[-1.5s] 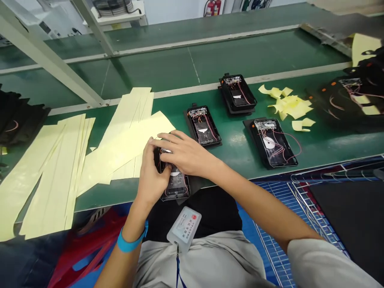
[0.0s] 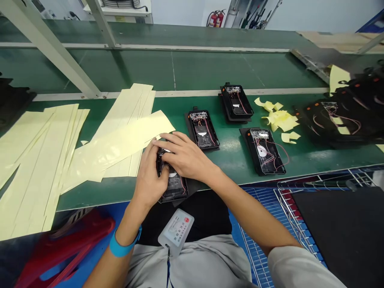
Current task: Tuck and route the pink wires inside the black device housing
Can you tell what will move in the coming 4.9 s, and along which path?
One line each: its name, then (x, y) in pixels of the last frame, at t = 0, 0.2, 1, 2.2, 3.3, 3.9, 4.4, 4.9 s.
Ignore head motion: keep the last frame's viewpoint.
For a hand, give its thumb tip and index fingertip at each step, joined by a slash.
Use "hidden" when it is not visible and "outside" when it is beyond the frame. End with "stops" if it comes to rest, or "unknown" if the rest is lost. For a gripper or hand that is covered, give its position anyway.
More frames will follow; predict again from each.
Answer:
left hand: (166, 164)/(162, 140) (168, 165)/(162, 139) (163, 164)/(162, 158) (164, 159)/(158, 142) (163, 158)/(160, 142) stops
right hand: (167, 158)/(167, 161) (168, 158)/(168, 162) (172, 157)/(159, 157) (166, 154)/(166, 156) (170, 155)/(169, 158) (168, 155)/(167, 156) (166, 156)/(166, 159) (167, 155)/(165, 156)

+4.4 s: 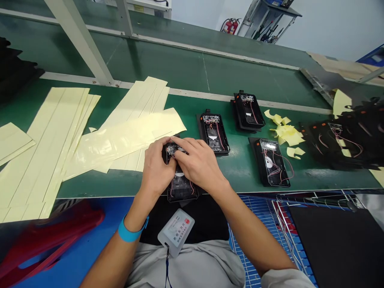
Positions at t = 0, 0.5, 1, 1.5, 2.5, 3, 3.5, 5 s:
left hand: (171, 156)/(171, 139) (171, 155)/(170, 139) (173, 155)/(170, 138) (175, 155)/(171, 139) (174, 157)/(179, 153) (176, 156)/(179, 153) (174, 157)/(178, 155) (173, 158)/(176, 157)
right hand: (179, 155)/(177, 158) (179, 154)/(176, 155) (180, 155)/(176, 155) (182, 155)/(179, 158) (182, 156)/(180, 161) (183, 156)/(181, 158) (187, 158)/(182, 156) (180, 158)/(179, 161)

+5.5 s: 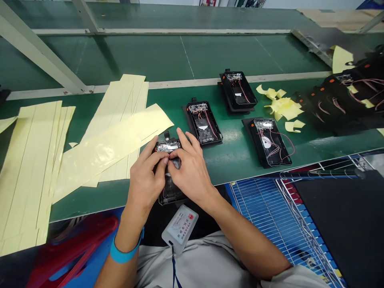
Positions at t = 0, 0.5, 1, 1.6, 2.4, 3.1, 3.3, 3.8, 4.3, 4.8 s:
left hand: (165, 158)/(169, 154) (164, 160)/(167, 157) (165, 160)/(170, 161) (162, 161)/(166, 160) (162, 161)/(158, 146) (160, 158)/(158, 144) (160, 157)/(159, 144) (161, 157)/(162, 146) stops
right hand: (172, 160)/(169, 160) (170, 160)/(170, 162) (173, 160)/(173, 161) (173, 163)/(165, 163) (171, 163)/(164, 163) (170, 162)/(164, 163) (171, 162)/(163, 162) (173, 161)/(166, 157) (174, 162)/(164, 158) (170, 166)/(162, 163)

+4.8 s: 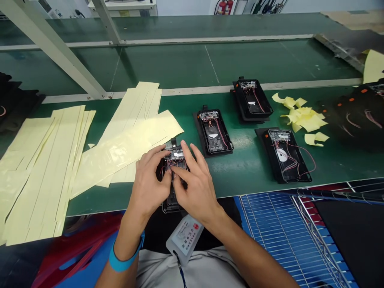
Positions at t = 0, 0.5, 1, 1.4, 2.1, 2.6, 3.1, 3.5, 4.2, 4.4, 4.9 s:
right hand: (178, 173)/(170, 170) (179, 173)/(171, 165) (179, 174)/(171, 164) (179, 178)/(171, 162) (177, 185)/(172, 161) (179, 183)/(172, 163) stops

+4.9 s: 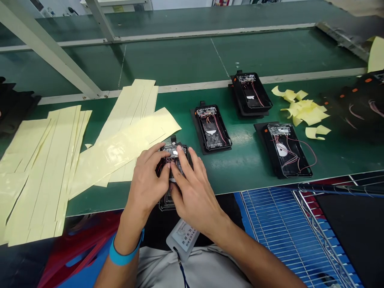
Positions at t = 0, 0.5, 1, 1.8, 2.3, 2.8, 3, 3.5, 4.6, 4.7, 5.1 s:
right hand: (177, 183)/(169, 163) (177, 184)/(170, 162) (176, 183)/(170, 161) (176, 183)/(168, 160) (174, 181)/(168, 161) (177, 179)/(171, 163) (176, 178)/(169, 162) (176, 178)/(168, 161) (185, 174)/(173, 161) (185, 174)/(173, 160) (182, 174)/(173, 159)

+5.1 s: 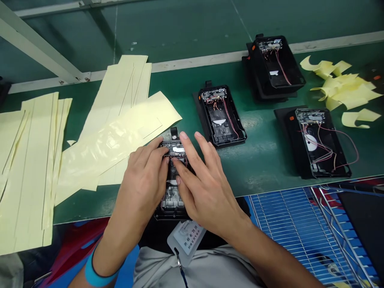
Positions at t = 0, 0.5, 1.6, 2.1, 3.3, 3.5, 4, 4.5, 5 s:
left hand: (166, 160)/(169, 150) (165, 160)/(170, 151) (163, 161)/(168, 150) (165, 159)/(168, 150) (162, 163)/(169, 150) (161, 161)/(169, 150) (164, 168)/(169, 149) (164, 171)/(170, 150) (164, 165)/(168, 150)
right hand: (183, 178)/(172, 159) (180, 179)/(169, 161) (180, 177)/(168, 160) (183, 176)/(170, 160) (180, 173)/(169, 157) (179, 174)/(166, 158) (181, 180)/(168, 159) (175, 179)/(164, 157) (186, 170)/(182, 162)

